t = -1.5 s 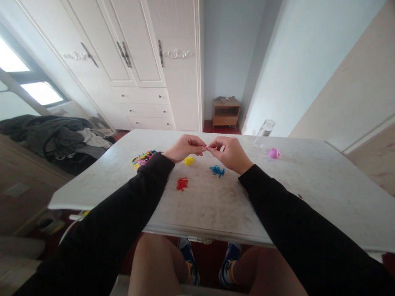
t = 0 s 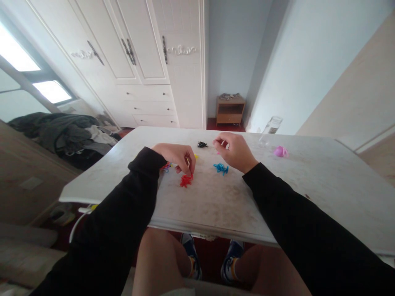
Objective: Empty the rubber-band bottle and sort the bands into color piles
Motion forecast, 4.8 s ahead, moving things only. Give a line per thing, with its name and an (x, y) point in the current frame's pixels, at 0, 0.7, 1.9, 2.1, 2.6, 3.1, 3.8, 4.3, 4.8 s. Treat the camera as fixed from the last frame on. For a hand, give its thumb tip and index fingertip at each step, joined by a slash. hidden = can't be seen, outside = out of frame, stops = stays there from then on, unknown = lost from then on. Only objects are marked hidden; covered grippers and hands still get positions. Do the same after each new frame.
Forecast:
red rubber band: hidden hidden hidden hidden hidden hidden hidden (167, 138) (213, 139)
pink rubber band: hidden hidden hidden hidden hidden hidden hidden (167, 138) (212, 138)
left hand: (191, 180)/(192, 176) (196, 161)/(186, 164) (170, 155)/(171, 149) (169, 155)/(171, 148) (167, 151)/(171, 145) (168, 151)/(169, 146) (163, 149)/(168, 144) (173, 145)/(172, 138) (217, 142)/(208, 134)
right hand: (215, 143)/(215, 148) (214, 144)/(215, 150) (212, 144)/(217, 152) (212, 145)/(217, 152) (211, 146)/(216, 154) (211, 147)/(216, 155) (211, 148)/(216, 156) (211, 148)/(217, 156) (207, 149)/(214, 151)

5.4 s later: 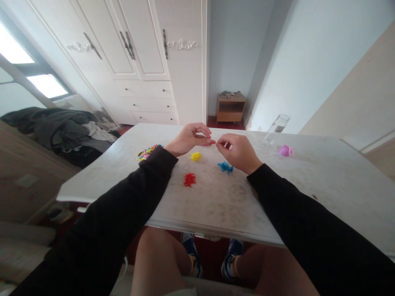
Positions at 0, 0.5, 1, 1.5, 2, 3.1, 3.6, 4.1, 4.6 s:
red rubber band: (213, 142) (219, 142) (193, 174) hidden hidden hidden hidden hidden hidden
pink rubber band: (209, 139) (205, 137) (206, 142) (207, 146) (207, 147) (208, 142) stops
left hand: (214, 143)/(207, 136) (210, 138)/(201, 131) (213, 142)/(203, 136) (213, 145)/(205, 140) (213, 146)/(209, 141) (208, 145)/(207, 136) stops
right hand: (218, 145)/(218, 150) (220, 144)/(221, 149) (197, 174)/(198, 179) (197, 167)/(199, 171) (207, 156)/(204, 154) (209, 152)/(205, 145) (212, 150)/(210, 145) stops

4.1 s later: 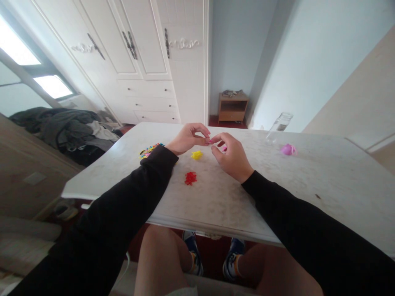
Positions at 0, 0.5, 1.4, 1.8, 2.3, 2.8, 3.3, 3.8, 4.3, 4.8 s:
pink rubber band: (211, 142) (211, 141) (210, 143) (211, 143) (211, 144) (221, 138) (229, 140) (227, 147) hidden hidden
left hand: (213, 143)/(208, 136) (213, 144)/(208, 136) (214, 143)/(208, 137) (215, 143)/(208, 137) (215, 139)/(208, 138) (213, 144)/(209, 138) (216, 141)/(210, 139) (217, 142)/(210, 140) (218, 143)/(211, 142) (219, 145)/(212, 144)
right hand: (214, 147)/(211, 144) (214, 148)/(211, 145) (213, 150)/(209, 148) (213, 149)/(209, 148) (213, 149)/(209, 148) (223, 141)/(219, 139) (232, 141)/(229, 139) (230, 147)/(227, 143) (222, 142)/(221, 144) (217, 145)/(217, 148)

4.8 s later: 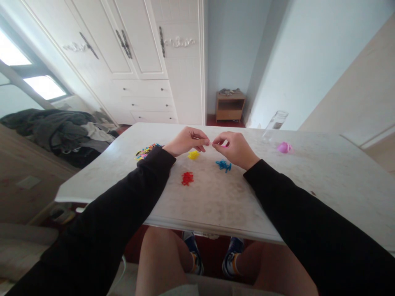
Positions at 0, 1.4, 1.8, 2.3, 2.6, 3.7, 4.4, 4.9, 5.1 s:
pink rubber band: (211, 143) (212, 143) (229, 135) (230, 136) (228, 142) hidden hidden hidden hidden
left hand: (215, 145)/(208, 144) (215, 147)/(206, 144) (212, 142)/(203, 141) (210, 140)/(202, 140) (208, 135)/(199, 136) (185, 124)/(184, 126) (159, 167)/(164, 164) (166, 167)/(169, 162) (165, 165)/(167, 164)
right hand: (213, 145)/(213, 148) (215, 143)/(215, 147) (229, 134)/(228, 137) (229, 135)/(229, 138) (230, 140)/(229, 142) (230, 140)/(228, 140) (231, 140)/(227, 142) stops

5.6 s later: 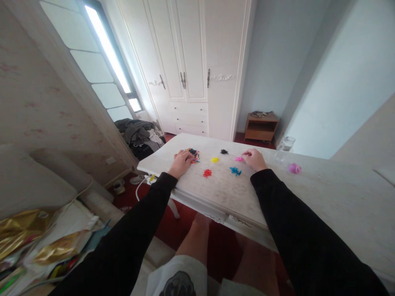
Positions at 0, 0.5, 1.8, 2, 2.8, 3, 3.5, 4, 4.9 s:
pink rubber band: hidden hidden (189, 156) (189, 157) (185, 156) (186, 157) (202, 163) (205, 165) (205, 167)
left hand: (192, 159)/(193, 160) (194, 161)/(195, 159) (190, 157)/(191, 156) (189, 157)/(191, 155) (187, 155)/(187, 154) (188, 155)/(187, 154) (205, 165)/(202, 163) (207, 168)/(205, 166) (209, 170)/(206, 166)

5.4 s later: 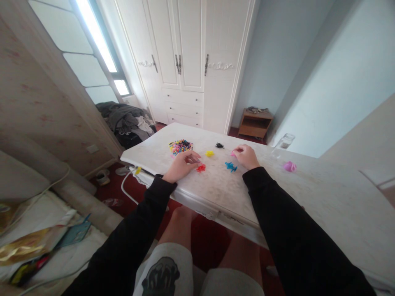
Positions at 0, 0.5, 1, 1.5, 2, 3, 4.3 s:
pink rubber band: (199, 161) (200, 161) (201, 163) (201, 163) (238, 151) hidden hidden
blue rubber band: (199, 163) (198, 162) (199, 164) (199, 164) (199, 165) (216, 156) (234, 164)
right hand: (234, 151)/(233, 153) (206, 165)/(205, 164) (204, 167)/(202, 169) (207, 164)/(204, 166) (238, 151)/(238, 151) (217, 157)/(217, 158) (236, 163)/(235, 165)

